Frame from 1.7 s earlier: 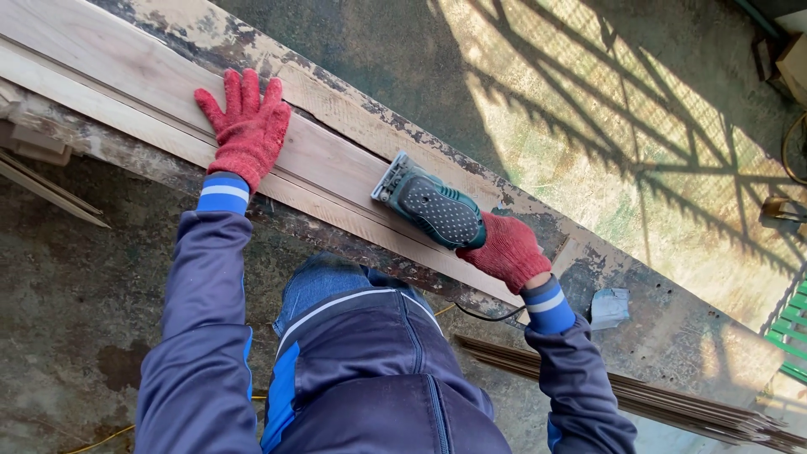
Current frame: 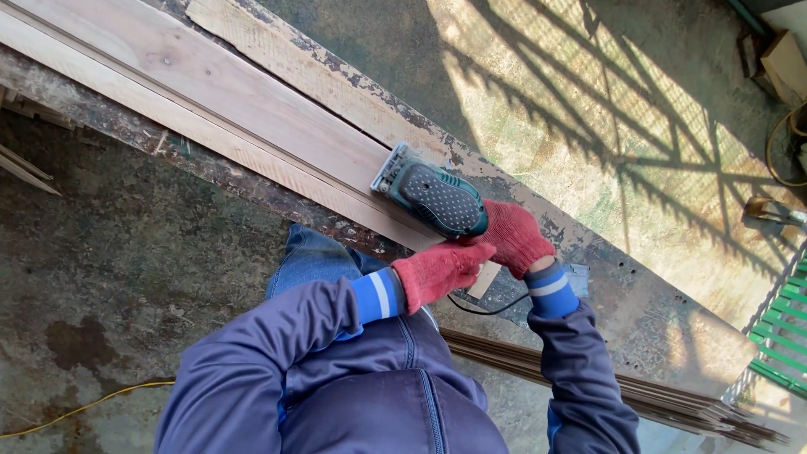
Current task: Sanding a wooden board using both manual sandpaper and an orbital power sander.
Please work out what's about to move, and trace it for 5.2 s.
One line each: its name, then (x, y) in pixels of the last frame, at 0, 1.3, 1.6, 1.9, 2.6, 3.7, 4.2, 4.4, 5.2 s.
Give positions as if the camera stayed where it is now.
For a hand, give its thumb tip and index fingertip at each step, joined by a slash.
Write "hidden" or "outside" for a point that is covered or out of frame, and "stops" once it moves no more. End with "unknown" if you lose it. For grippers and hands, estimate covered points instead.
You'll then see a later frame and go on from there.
teal orbital power sander: (432, 195) (471, 200) (469, 201) (432, 198) (361, 146) (364, 165) (452, 215) (479, 221) (404, 205)
left hand: (492, 251)/(481, 252) (530, 236)/(525, 249) (513, 234)/(525, 252) (491, 232)/(494, 242) (419, 161)/(413, 187) (416, 193)/(426, 206) (498, 253)/(491, 280) (532, 264)/(514, 283) (464, 248)/(478, 254)
right hand: (456, 237)/(474, 222) (495, 252)/(510, 226) (494, 257)/(508, 237) (458, 248)/(478, 231) (397, 189)/(410, 183) (404, 195)/(399, 193) (486, 251)/(485, 253) (504, 268)/(508, 267) (436, 245)/(437, 239)

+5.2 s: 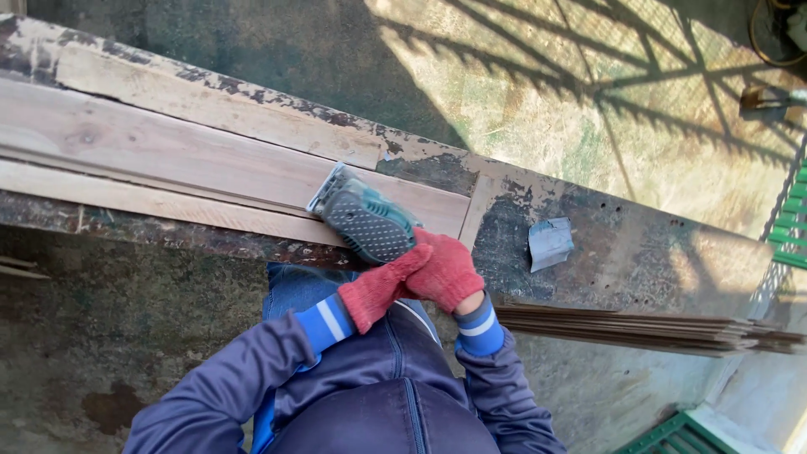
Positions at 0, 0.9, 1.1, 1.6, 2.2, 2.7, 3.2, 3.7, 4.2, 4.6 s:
teal orbital power sander: (364, 217) (505, 227) (494, 222) (400, 208) (105, 170) outside (77, 201) (314, 286) (509, 341) (676, 403)
left hand: (430, 255)/(447, 259) (536, 271)/(525, 284) (532, 269)/(519, 284) (478, 247)/(467, 266) (360, 203)/(361, 219) (173, 169)/(216, 178) (249, 198)/(280, 205) (414, 263)/(418, 269) (527, 316)/(503, 327) (547, 339)/(546, 335)
right hand: (405, 253)/(408, 245) (491, 273)/(503, 266) (489, 278)/(505, 263) (450, 252)/(460, 251) (343, 206)/(354, 207) (157, 185)/(183, 190) (230, 208)/(242, 211) (394, 267)/(399, 256) (495, 326)/(500, 321) (596, 350)/(598, 348)

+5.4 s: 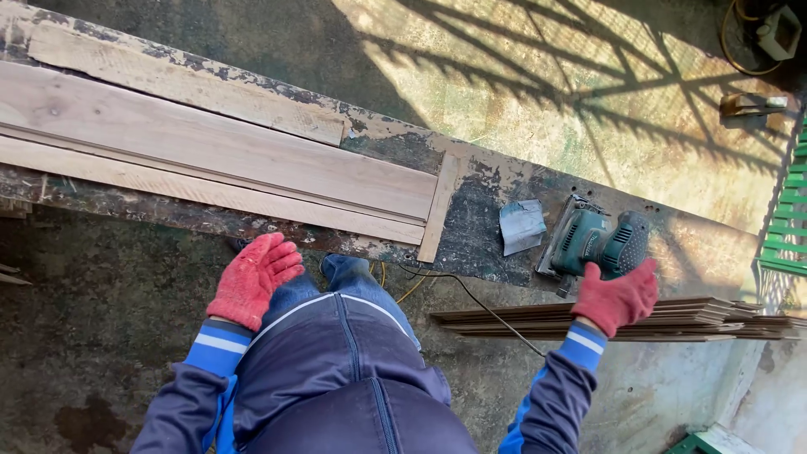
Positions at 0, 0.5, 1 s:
teal orbital power sander: (598, 245) (449, 262) (449, 262)
blue-gray sandpaper piece: (521, 226) (523, 220) (268, 140)
left hand: (264, 236)/(278, 237) (200, 232)/(217, 229) (67, 275)/(94, 262)
right hand: (578, 265)/(630, 260) (505, 234)/(523, 222) (292, 142)/(293, 134)

